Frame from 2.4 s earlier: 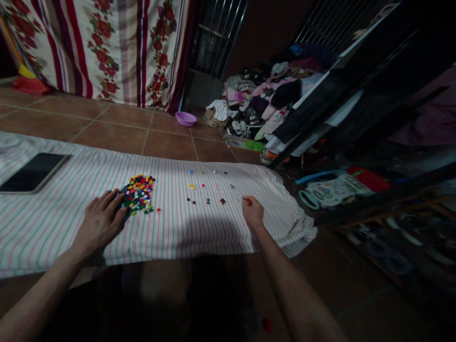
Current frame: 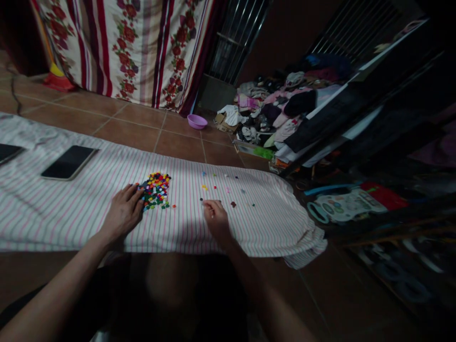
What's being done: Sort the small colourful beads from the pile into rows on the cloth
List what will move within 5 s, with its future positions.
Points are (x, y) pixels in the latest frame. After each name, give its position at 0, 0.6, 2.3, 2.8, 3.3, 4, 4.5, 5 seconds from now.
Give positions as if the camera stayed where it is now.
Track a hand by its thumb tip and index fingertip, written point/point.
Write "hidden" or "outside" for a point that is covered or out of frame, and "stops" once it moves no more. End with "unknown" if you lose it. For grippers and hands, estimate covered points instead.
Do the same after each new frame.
green bead: (167, 206) (167, 205) hidden hidden hidden (256, 204) stops
right hand: (208, 208)/(202, 204) (171, 209)/(169, 205) (222, 217)/(217, 213) (259, 210)/(256, 205) (255, 207)/(253, 204) (257, 208)/(255, 202) (260, 211)/(258, 204) (261, 210)/(259, 204)

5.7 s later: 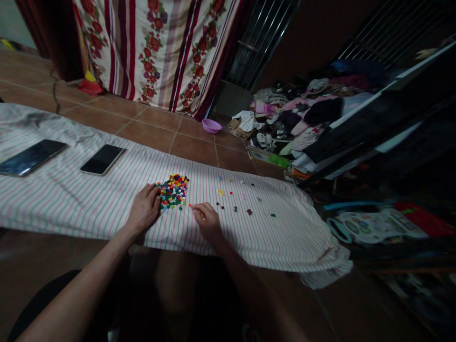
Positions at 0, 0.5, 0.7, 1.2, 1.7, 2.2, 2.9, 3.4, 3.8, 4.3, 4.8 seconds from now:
green bead: (180, 209) (180, 210) (180, 212) (183, 215) (207, 221) (242, 226) (277, 226) (280, 218) (276, 216) (270, 212) (271, 212)
right hand: (196, 211)/(191, 210) (182, 212)/(179, 211) (183, 214)/(179, 213) (186, 219)/(181, 218) (210, 225)/(204, 223) (246, 231)/(240, 226) (280, 229)/(275, 225) (284, 223)/(279, 219) (279, 217)/(276, 216) (271, 213)/(270, 212) (272, 215)/(269, 214)

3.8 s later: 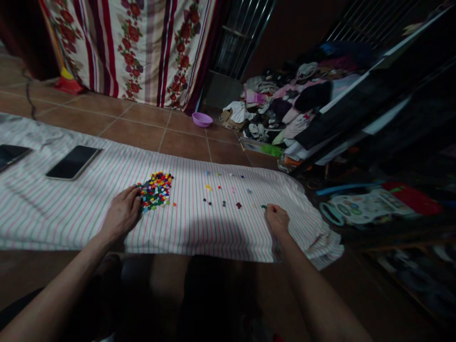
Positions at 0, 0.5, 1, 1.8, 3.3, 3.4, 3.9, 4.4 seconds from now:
orange bead: (175, 204) (175, 204) (175, 204) (175, 204) (173, 206) (174, 209) (179, 214) (182, 213)
right hand: (269, 207)/(267, 206) (262, 204)/(261, 203) (262, 206)/(260, 205) (255, 193)/(252, 189) (176, 210)/(171, 210) (177, 211)/(172, 211) (180, 214)/(174, 212) (182, 216)/(177, 213)

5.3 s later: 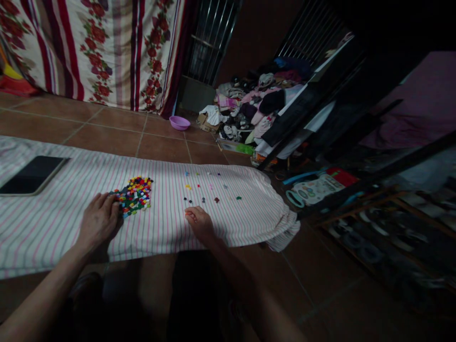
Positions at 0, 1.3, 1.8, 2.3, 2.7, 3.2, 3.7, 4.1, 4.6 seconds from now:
orange bead: (188, 215) (239, 184) (236, 185) stops
right hand: (188, 215)/(184, 213) (239, 186)/(235, 184) (237, 187)/(233, 185) (236, 187)/(233, 185) (237, 188)/(233, 185) (237, 186)/(234, 185) (232, 178)/(229, 176) (183, 198)/(177, 198) (143, 212)/(136, 205)

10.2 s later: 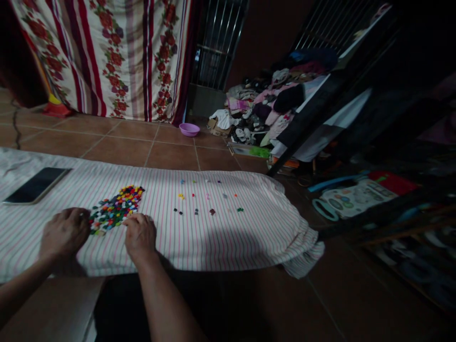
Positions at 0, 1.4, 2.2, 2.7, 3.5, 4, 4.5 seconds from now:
pale yellow-green bead: (125, 223) (132, 220) (136, 217) (140, 216) (141, 214) (124, 191) (124, 190)
right hand: (127, 225)/(121, 224) (135, 221)/(130, 217) (138, 221)/(135, 213) (141, 219)/(139, 212) (141, 216)/(137, 213) (128, 193)/(121, 191) (126, 194)/(121, 195)

